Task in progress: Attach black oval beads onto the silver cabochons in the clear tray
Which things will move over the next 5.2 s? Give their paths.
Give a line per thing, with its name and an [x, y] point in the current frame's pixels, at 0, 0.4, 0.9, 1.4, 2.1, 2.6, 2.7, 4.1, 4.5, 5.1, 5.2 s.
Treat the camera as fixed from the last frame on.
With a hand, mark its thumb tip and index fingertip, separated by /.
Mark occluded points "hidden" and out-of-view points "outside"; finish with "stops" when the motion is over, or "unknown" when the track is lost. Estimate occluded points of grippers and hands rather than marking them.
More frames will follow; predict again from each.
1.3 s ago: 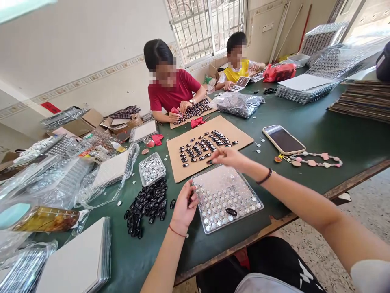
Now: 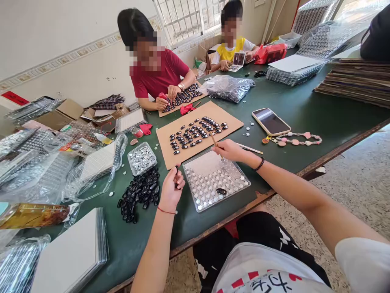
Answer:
wooden picker stick: [216, 146] [215, 142] [216, 149] [213, 156] [210, 170] [215, 155] [214, 157] [216, 168] stops
black oval bead: [177, 169] [179, 174] hidden hidden [192, 180] [189, 178] [188, 177] [195, 178] stops
left hand: [178, 168]/[180, 165] [181, 169]/[184, 167] [200, 172]/[204, 170] [195, 170]/[200, 173] [198, 175]/[200, 182] [197, 171]/[197, 167] [198, 172]/[199, 168] [202, 175]/[204, 175] [202, 177]/[202, 172] stops
right hand: [212, 147]/[219, 153] [212, 150]/[218, 156] [207, 154]/[207, 159] [205, 164]/[208, 172] [203, 174]/[204, 176] [204, 159]/[204, 164] [203, 162]/[203, 165] [206, 173]/[203, 176] stops

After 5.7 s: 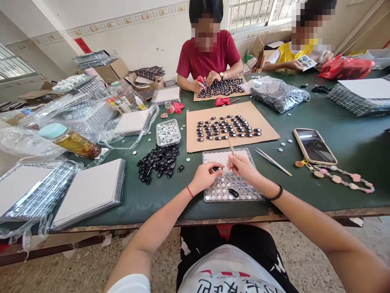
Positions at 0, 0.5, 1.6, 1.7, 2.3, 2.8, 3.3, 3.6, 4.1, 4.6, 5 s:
wooden picker stick: [232, 151] [226, 156] [264, 113] [261, 115] [261, 113] [267, 108] [261, 117] [246, 131] [226, 156] [230, 158] [229, 164]
black oval bead: [216, 168] [218, 167] [258, 124] [257, 126] [258, 125] hidden hidden hidden hidden hidden hidden
black oval bead: hidden hidden hidden hidden hidden hidden hidden [196, 155] [200, 158] [205, 162] [208, 165]
left hand: [223, 171]/[224, 168] [219, 166]/[225, 165] [189, 159]/[187, 160] [190, 159]/[187, 160] [190, 155]/[189, 157] [196, 159]/[193, 160] [163, 129]/[162, 132] [198, 159]/[197, 150] [201, 154]/[201, 153] [213, 158]/[212, 165] [215, 163]/[215, 167]
right hand: [229, 157]/[230, 166] [221, 167]/[220, 162] [261, 123]/[260, 122] [261, 125]/[259, 124] [262, 120]/[259, 124] [266, 115]/[262, 119] [255, 123]/[249, 124] [244, 136]/[237, 143] [220, 164]/[223, 170] [223, 161]/[220, 162] [221, 165]/[218, 166]

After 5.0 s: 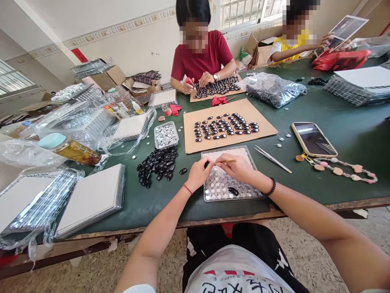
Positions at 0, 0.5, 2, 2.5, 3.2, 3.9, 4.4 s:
wooden picker stick: [227, 161] [228, 157] [243, 147] [231, 162] [231, 159] [224, 148] [225, 152]
black oval bead: [207, 164] [203, 161] [207, 163] [211, 163] [211, 164] [218, 161] [219, 164]
left hand: [213, 161]/[213, 165] [210, 158]/[211, 162] [217, 164]/[216, 164] [219, 168]/[219, 162] [220, 167]/[220, 164] [207, 164]/[204, 155] [180, 170]/[177, 170]
right hand: [218, 163]/[216, 164] [220, 159]/[218, 161] [230, 150]/[225, 154] [221, 165]/[217, 165] [220, 162]/[220, 167] [220, 159]/[217, 156] [221, 164]/[219, 161]

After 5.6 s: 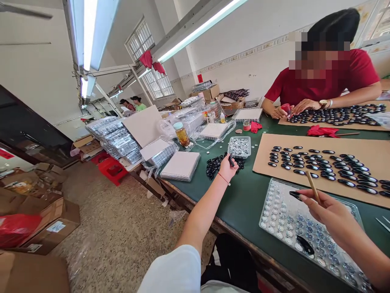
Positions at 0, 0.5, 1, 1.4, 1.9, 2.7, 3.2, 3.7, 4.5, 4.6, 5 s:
wooden picker stick: hidden [347, 172] [387, 150] outside [356, 206] [313, 195] [325, 194] [347, 193] [363, 192] [359, 196] [342, 198]
black oval bead: hidden [324, 179] [382, 164] hidden hidden hidden hidden hidden hidden hidden hidden
black oval bead: [231, 161] [262, 173] [264, 177] [269, 178] [272, 181] [278, 187] [274, 181] [277, 184] [266, 172] [265, 171] [285, 187]
left hand: [233, 153]/[235, 160] [265, 169]/[267, 173] [274, 172]/[274, 173] [278, 173]/[276, 174] [282, 174]/[281, 178] [291, 189]/[288, 196] [287, 184]/[284, 190] [295, 189]/[296, 188] [265, 159]/[264, 164] [278, 171]/[276, 175] [294, 195]/[293, 188]

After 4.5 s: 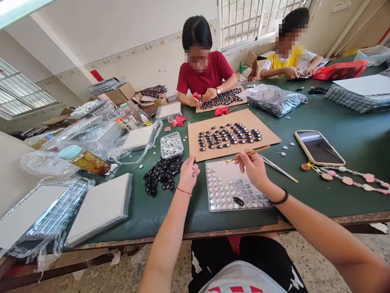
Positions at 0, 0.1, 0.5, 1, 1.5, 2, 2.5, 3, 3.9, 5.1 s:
wooden picker stick: [251, 152] [250, 155] [245, 161] [240, 168] [236, 172] [227, 160] [232, 148] [254, 118] [225, 157] [224, 166]
black oval bead: [200, 166] [199, 165] [217, 170] [219, 171] [216, 172] [221, 171] [229, 160] [252, 126] hidden hidden
left hand: [194, 154]/[197, 158] [207, 160]/[208, 163] [224, 173]/[222, 167] [225, 175]/[225, 168] [221, 170]/[225, 169] [223, 170]/[226, 168] [220, 167]/[219, 167] [214, 175]/[213, 164] [209, 162]/[211, 163] [216, 168]/[218, 168]
right hand: [241, 153]/[238, 158] [241, 154]/[238, 158] [234, 162]/[230, 165] [228, 170]/[226, 172] [226, 172]/[225, 174] [224, 168]/[226, 167] [232, 157]/[230, 156] [256, 125]/[254, 125] [220, 162]/[222, 169] [223, 166]/[219, 167]

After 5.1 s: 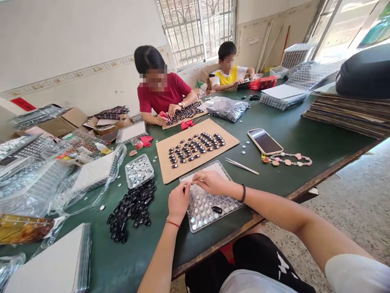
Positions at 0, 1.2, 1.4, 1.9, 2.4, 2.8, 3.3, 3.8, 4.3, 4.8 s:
wooden picker stick: [196, 180] [209, 163] [206, 166] [212, 169] [205, 182] [206, 180] [206, 180] [209, 172] [199, 166] [205, 150]
black oval bead: [184, 189] [161, 185] [157, 184] [183, 189] [190, 188] [190, 188] [191, 187] [191, 188] [192, 185] [198, 155]
left hand: [190, 184]/[192, 184] [187, 183]/[189, 181] [160, 177]/[166, 175] [194, 185]/[193, 185] [197, 189]/[196, 182] [197, 189]/[197, 182] [197, 188]/[197, 183] [197, 187]/[198, 182] [198, 186]/[198, 180] [182, 184]/[181, 178]
right hand: [195, 181]/[192, 182] [204, 163]/[202, 167] [204, 164]/[202, 168] [201, 173]/[200, 175] [198, 186]/[196, 186] [198, 185]/[196, 186] [199, 185]/[197, 186] [196, 182]/[197, 187] [199, 175]/[198, 177] [202, 153]/[200, 153]

